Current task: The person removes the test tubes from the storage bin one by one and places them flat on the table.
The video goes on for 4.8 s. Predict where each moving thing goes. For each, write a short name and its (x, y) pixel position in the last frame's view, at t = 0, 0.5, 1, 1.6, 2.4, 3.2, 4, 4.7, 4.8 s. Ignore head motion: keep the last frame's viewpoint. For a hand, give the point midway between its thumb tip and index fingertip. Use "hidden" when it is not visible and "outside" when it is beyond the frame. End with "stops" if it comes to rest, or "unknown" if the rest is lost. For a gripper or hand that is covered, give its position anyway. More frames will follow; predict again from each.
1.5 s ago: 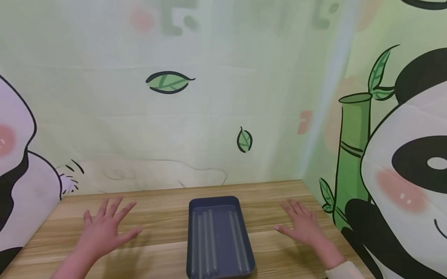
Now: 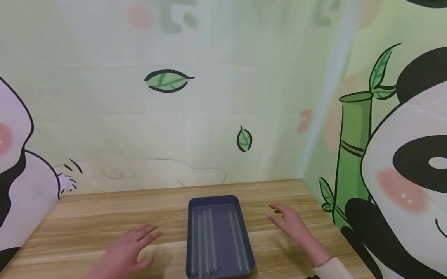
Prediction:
left hand: (162, 235) (175, 246) (186, 261) (190, 278) (187, 278) (185, 278) unknown
right hand: (262, 204) (253, 202) (242, 203) (232, 202) (219, 206) (211, 216) (210, 219) stops

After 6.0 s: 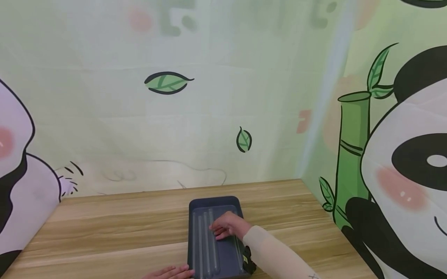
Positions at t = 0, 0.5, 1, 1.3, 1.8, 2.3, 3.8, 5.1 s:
clear glass test tube: (214, 241) (215, 233) (224, 226) (227, 224) (237, 224) (249, 222) (259, 225) (258, 235)
right hand: (209, 221) (211, 215) (219, 207) (221, 204) (230, 202) (242, 200) (250, 206) (249, 217)

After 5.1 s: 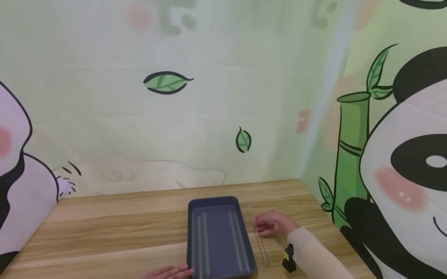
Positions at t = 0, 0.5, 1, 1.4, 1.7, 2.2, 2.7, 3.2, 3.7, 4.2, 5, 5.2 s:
right hand: (249, 217) (248, 218) (249, 217) (247, 215) (249, 216) (248, 218) (248, 217) (247, 216) (252, 216) (254, 215) (256, 209) (255, 206)

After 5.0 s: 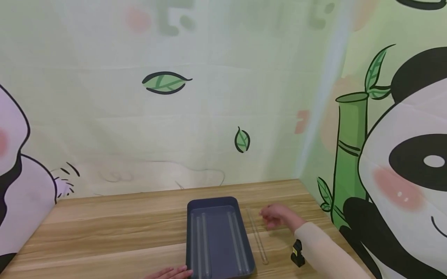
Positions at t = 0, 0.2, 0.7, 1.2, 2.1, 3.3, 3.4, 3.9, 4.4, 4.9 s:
right hand: (255, 210) (254, 206) (246, 203) (235, 203) (218, 211) (206, 220) (206, 220) (203, 222) stops

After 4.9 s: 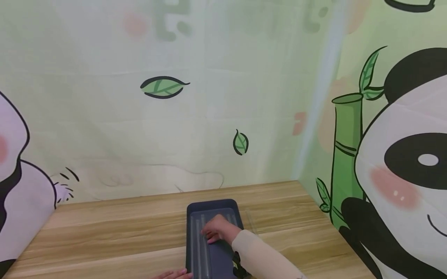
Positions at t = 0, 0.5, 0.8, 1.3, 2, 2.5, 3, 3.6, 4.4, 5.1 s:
clear glass test tube: (205, 246) (208, 242) (210, 239) (218, 233) (234, 230) (243, 230) (257, 231) (264, 231) stops
right hand: (202, 224) (204, 220) (206, 218) (212, 212) (226, 206) (235, 208) (247, 206) (253, 209) (256, 213) (254, 216)

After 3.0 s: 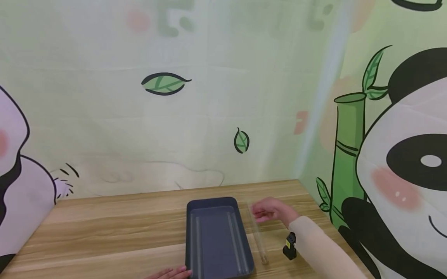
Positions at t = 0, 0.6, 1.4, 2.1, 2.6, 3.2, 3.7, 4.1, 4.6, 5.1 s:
clear glass test tube: (256, 229) (264, 230) stops
right hand: (247, 205) (253, 208) (256, 212) (254, 214) (253, 214) (253, 214) (256, 213) (257, 209) (256, 201) (247, 197)

